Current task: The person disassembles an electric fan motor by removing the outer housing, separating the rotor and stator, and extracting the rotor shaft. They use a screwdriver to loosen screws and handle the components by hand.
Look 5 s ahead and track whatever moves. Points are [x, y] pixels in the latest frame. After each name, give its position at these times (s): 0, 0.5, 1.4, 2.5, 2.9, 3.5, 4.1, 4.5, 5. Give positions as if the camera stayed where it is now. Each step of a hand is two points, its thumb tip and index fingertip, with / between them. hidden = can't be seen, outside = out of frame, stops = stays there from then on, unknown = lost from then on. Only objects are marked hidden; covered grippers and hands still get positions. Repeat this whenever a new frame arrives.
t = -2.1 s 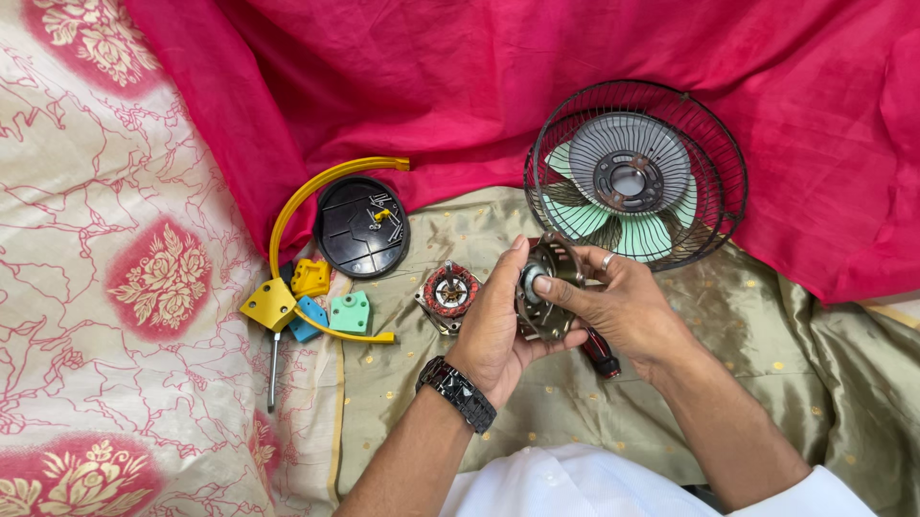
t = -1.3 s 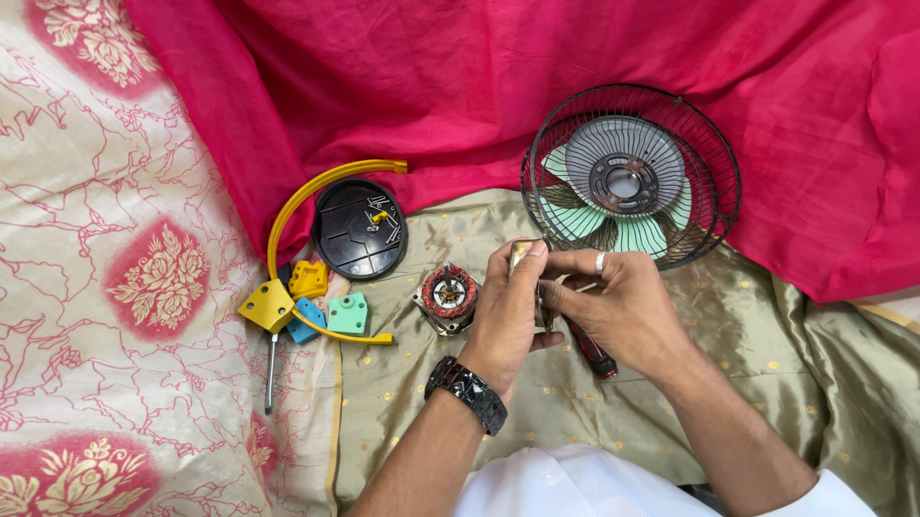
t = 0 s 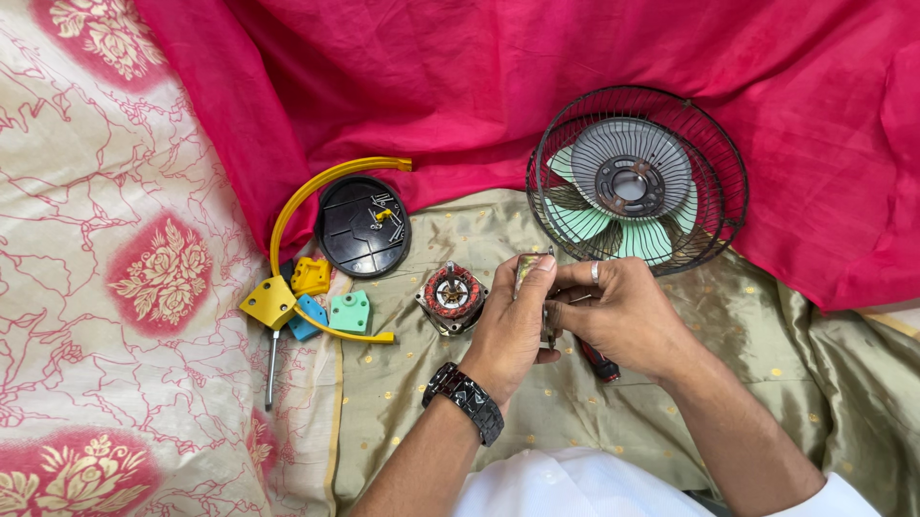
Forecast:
dark metal motor end cover with bearing: [540, 297] [533, 291] [537, 299] [539, 284] [562, 275] [551, 283] [538, 294] [529, 298] [544, 307]
left hand: [544, 263]/[543, 263] [536, 255]/[534, 256] [518, 265]/[544, 276] [536, 278]/[519, 264] [443, 229]/[524, 241] [447, 229]/[557, 239] [544, 291]/[536, 276] [533, 299]/[516, 271] [544, 310]/[522, 275]
right hand: [548, 308]/[534, 291] [546, 303]/[538, 274] [562, 278]/[572, 245] [574, 268]/[563, 262] [584, 257]/[564, 260] [570, 281]/[553, 285] [570, 274]/[571, 278] [561, 280]/[568, 280] [558, 288]/[550, 287]

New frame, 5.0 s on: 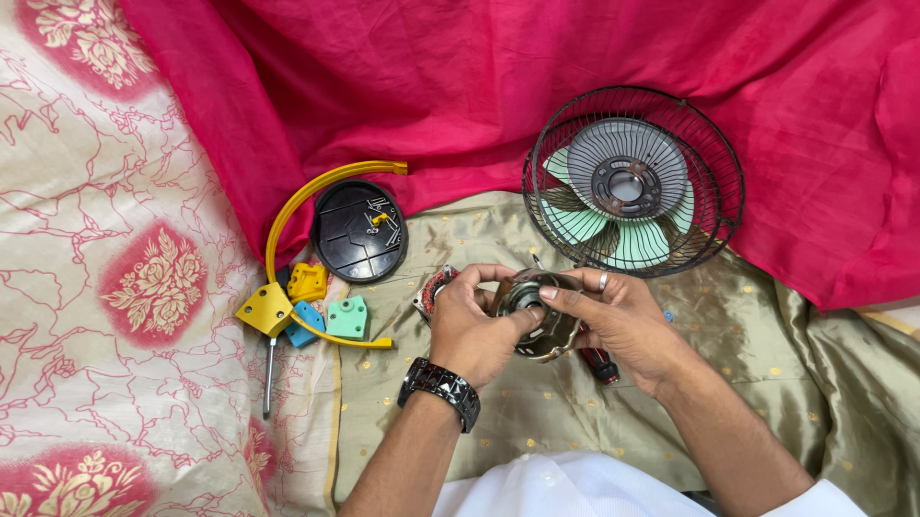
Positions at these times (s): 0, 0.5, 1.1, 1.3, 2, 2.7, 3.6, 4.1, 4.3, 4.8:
dark metal motor end cover with bearing: [536, 313] [544, 311] [506, 253] [467, 215] [463, 187] stops
brass-coloured vented motor end cover: hidden hidden hidden hidden hidden hidden [463, 289] [477, 292] [481, 291] [519, 284]
copper-wound stator with rotor shaft: [436, 292] [436, 292] [436, 292] [436, 292] [436, 292] [443, 295] [441, 289] [449, 289] [452, 288] [481, 283]
left hand: [536, 316]/[513, 281] [525, 299]/[514, 280] [534, 311]/[534, 323] [546, 335]/[543, 348] [534, 331]/[538, 326] [473, 322]/[407, 266] [481, 306]/[427, 279] [461, 277]/[476, 274] [462, 262]/[482, 272] [476, 253]/[493, 273]
right hand: [549, 294]/[542, 292] [567, 293]/[557, 307] [535, 253]/[532, 263] [485, 226]/[476, 229] [476, 225]/[472, 226] [519, 321]/[511, 315] [522, 315]/[512, 314] [518, 295]/[506, 279] [507, 301]/[503, 281] [507, 308]/[516, 245]

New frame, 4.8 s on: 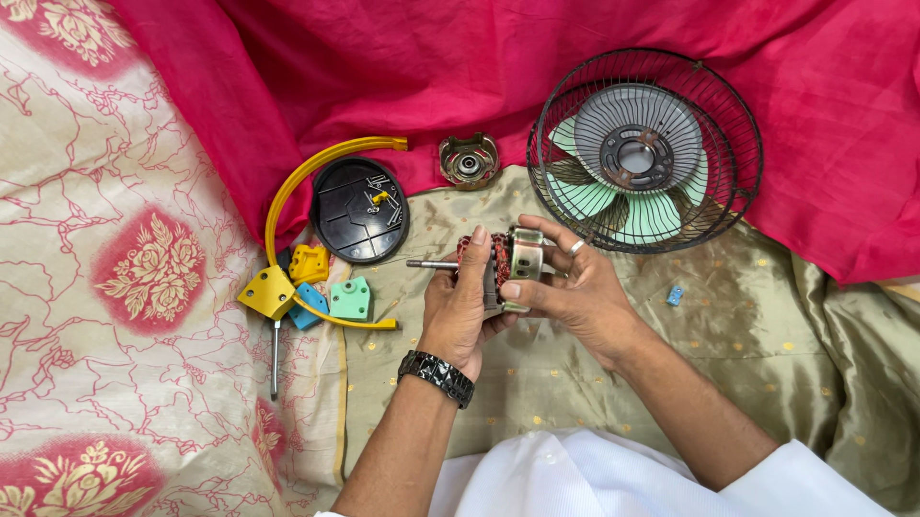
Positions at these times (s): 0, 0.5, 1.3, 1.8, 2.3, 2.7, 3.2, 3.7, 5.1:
brass-coloured vented motor end cover: [525, 266] [597, 242] [590, 241] [582, 244] [545, 293] [505, 289] [482, 275] [550, 245] [545, 228]
copper-wound stator with rotor shaft: [483, 269] [465, 266] [428, 275] [432, 272] [441, 276] [437, 276] [431, 271] [429, 260] [435, 279]
left hand: [478, 234]/[498, 254] [422, 228]/[473, 244] [465, 276]/[412, 263] [470, 279]/[415, 261] [482, 284]/[425, 261] [479, 284]/[432, 248] [456, 290]/[423, 236] [457, 277]/[406, 243] [516, 229]/[523, 178]
right hand: [512, 292]/[522, 224] [649, 218]/[570, 209] [602, 233]/[568, 232] [580, 250]/[567, 242] [543, 271]/[528, 274] [508, 270]/[487, 272] [489, 260]/[475, 264] [565, 251]/[552, 230] [576, 253]/[581, 189]

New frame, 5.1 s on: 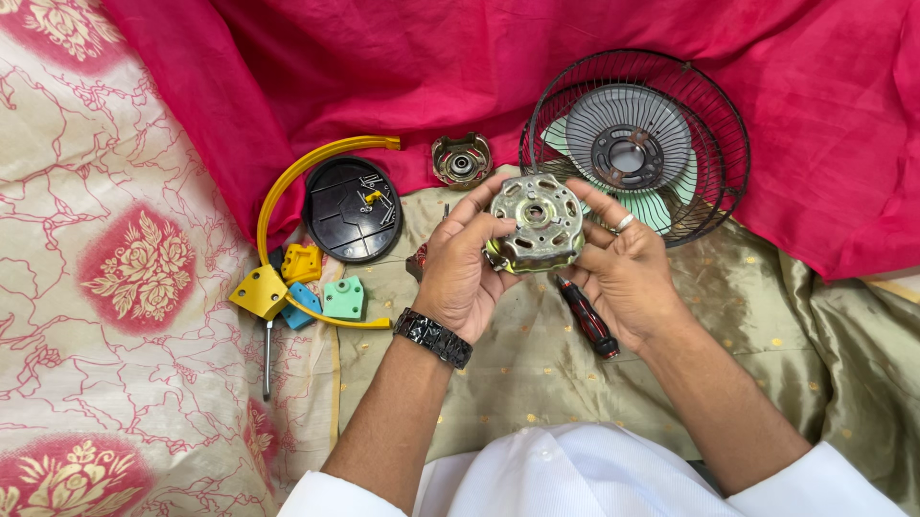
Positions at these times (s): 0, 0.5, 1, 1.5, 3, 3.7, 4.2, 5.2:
brass-coloured vented motor end cover: [535, 223] [534, 221] [536, 222] [535, 233] [539, 223] [530, 273] [533, 298] [495, 318]
screwdriver with red and black handle: [576, 302] [576, 302] [576, 302] [576, 302] [576, 302] [576, 302] [576, 302] [552, 314]
left hand: [507, 223]/[513, 173] [520, 234]/[498, 180] [534, 235]/[533, 203] [521, 242]/[532, 226] [539, 237]/[544, 224] [526, 275]/[528, 270] [511, 285]/[522, 286] [493, 303]/[489, 305]
right hand: [566, 248]/[571, 185] [578, 226]/[563, 199] [576, 230]/[558, 204] [583, 233]/[555, 207] [557, 253]/[553, 203] [544, 288]/[540, 256] [550, 306]/[542, 278] [572, 322]/[589, 311]

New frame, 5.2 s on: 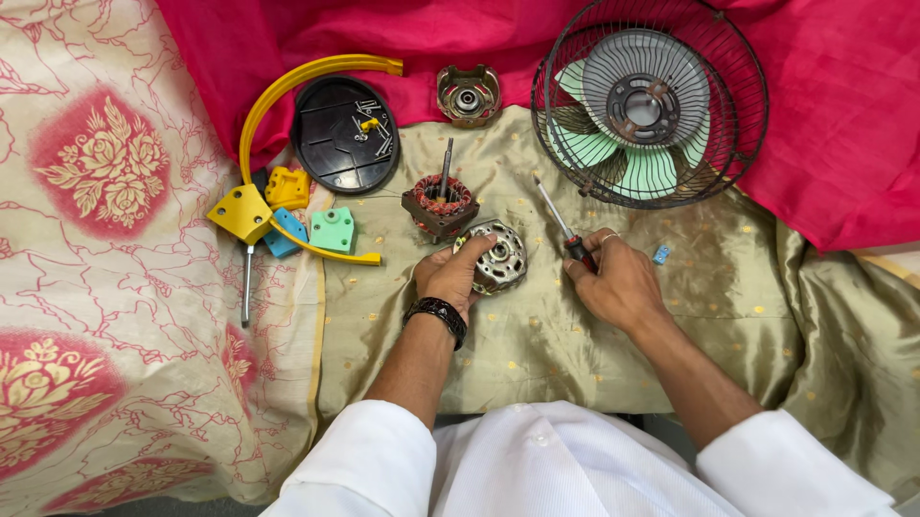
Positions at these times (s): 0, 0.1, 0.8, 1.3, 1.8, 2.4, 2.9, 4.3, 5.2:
screwdriver with red and black handle: [571, 241] [575, 243] [568, 215] [656, 176] [642, 214] [601, 238] [592, 238] [545, 209] [602, 211]
left hand: [491, 239]/[486, 243] [491, 238]/[485, 242] [490, 231]/[486, 237] [491, 229]/[486, 238] [493, 226]/[487, 239] [487, 228]/[483, 241] [498, 259]/[488, 241] stops
right hand: [568, 267]/[586, 258] [566, 261]/[578, 251] [539, 219]/[568, 197] [596, 180]/[633, 168] [586, 201]/[624, 183] [583, 250]/[603, 235] [559, 255]/[579, 247] [520, 214]/[536, 193] [575, 210]/[600, 193]

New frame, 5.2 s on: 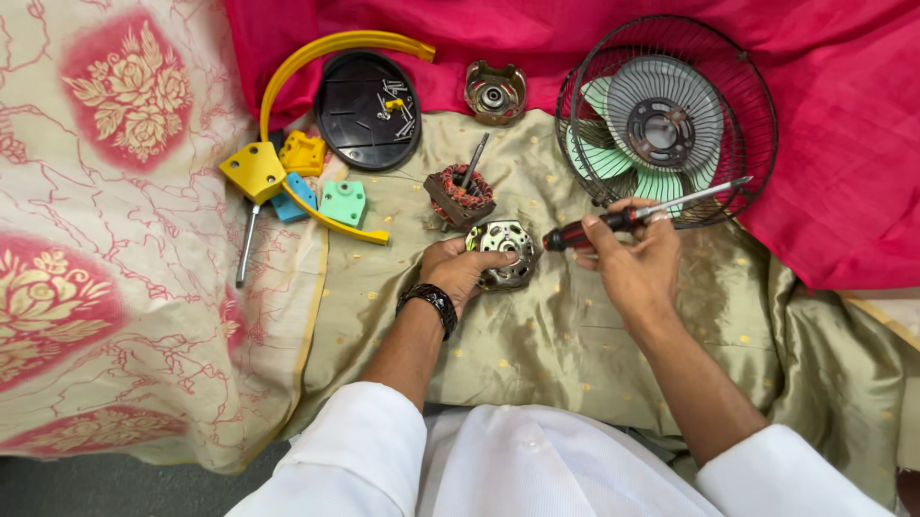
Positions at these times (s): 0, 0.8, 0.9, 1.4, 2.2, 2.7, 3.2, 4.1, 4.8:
brass-coloured vented motor end cover: [502, 254] [505, 249] [510, 244] [518, 242] [514, 245] [515, 247] [516, 240] [512, 246] [534, 244]
screwdriver with red and black handle: [632, 217] [604, 250] [604, 249] [611, 251] [568, 247] [562, 237] [562, 229] [606, 270] [573, 218]
left hand: [512, 260]/[504, 244] [492, 227]/[497, 229] [503, 226]/[504, 225] [504, 281]/[522, 269] [506, 247]/[471, 245] [507, 250]/[473, 250] [504, 244]/[471, 248] [485, 243]/[469, 247] [503, 246]/[491, 242]
right hand: [589, 219]/[613, 206] [577, 257]/[584, 254] [574, 254]/[581, 251] [582, 250]/[588, 243] [519, 253]/[559, 239] [520, 251]/[543, 236] [523, 243]/[546, 230] [591, 283]/[612, 259] [542, 245]/[546, 234]

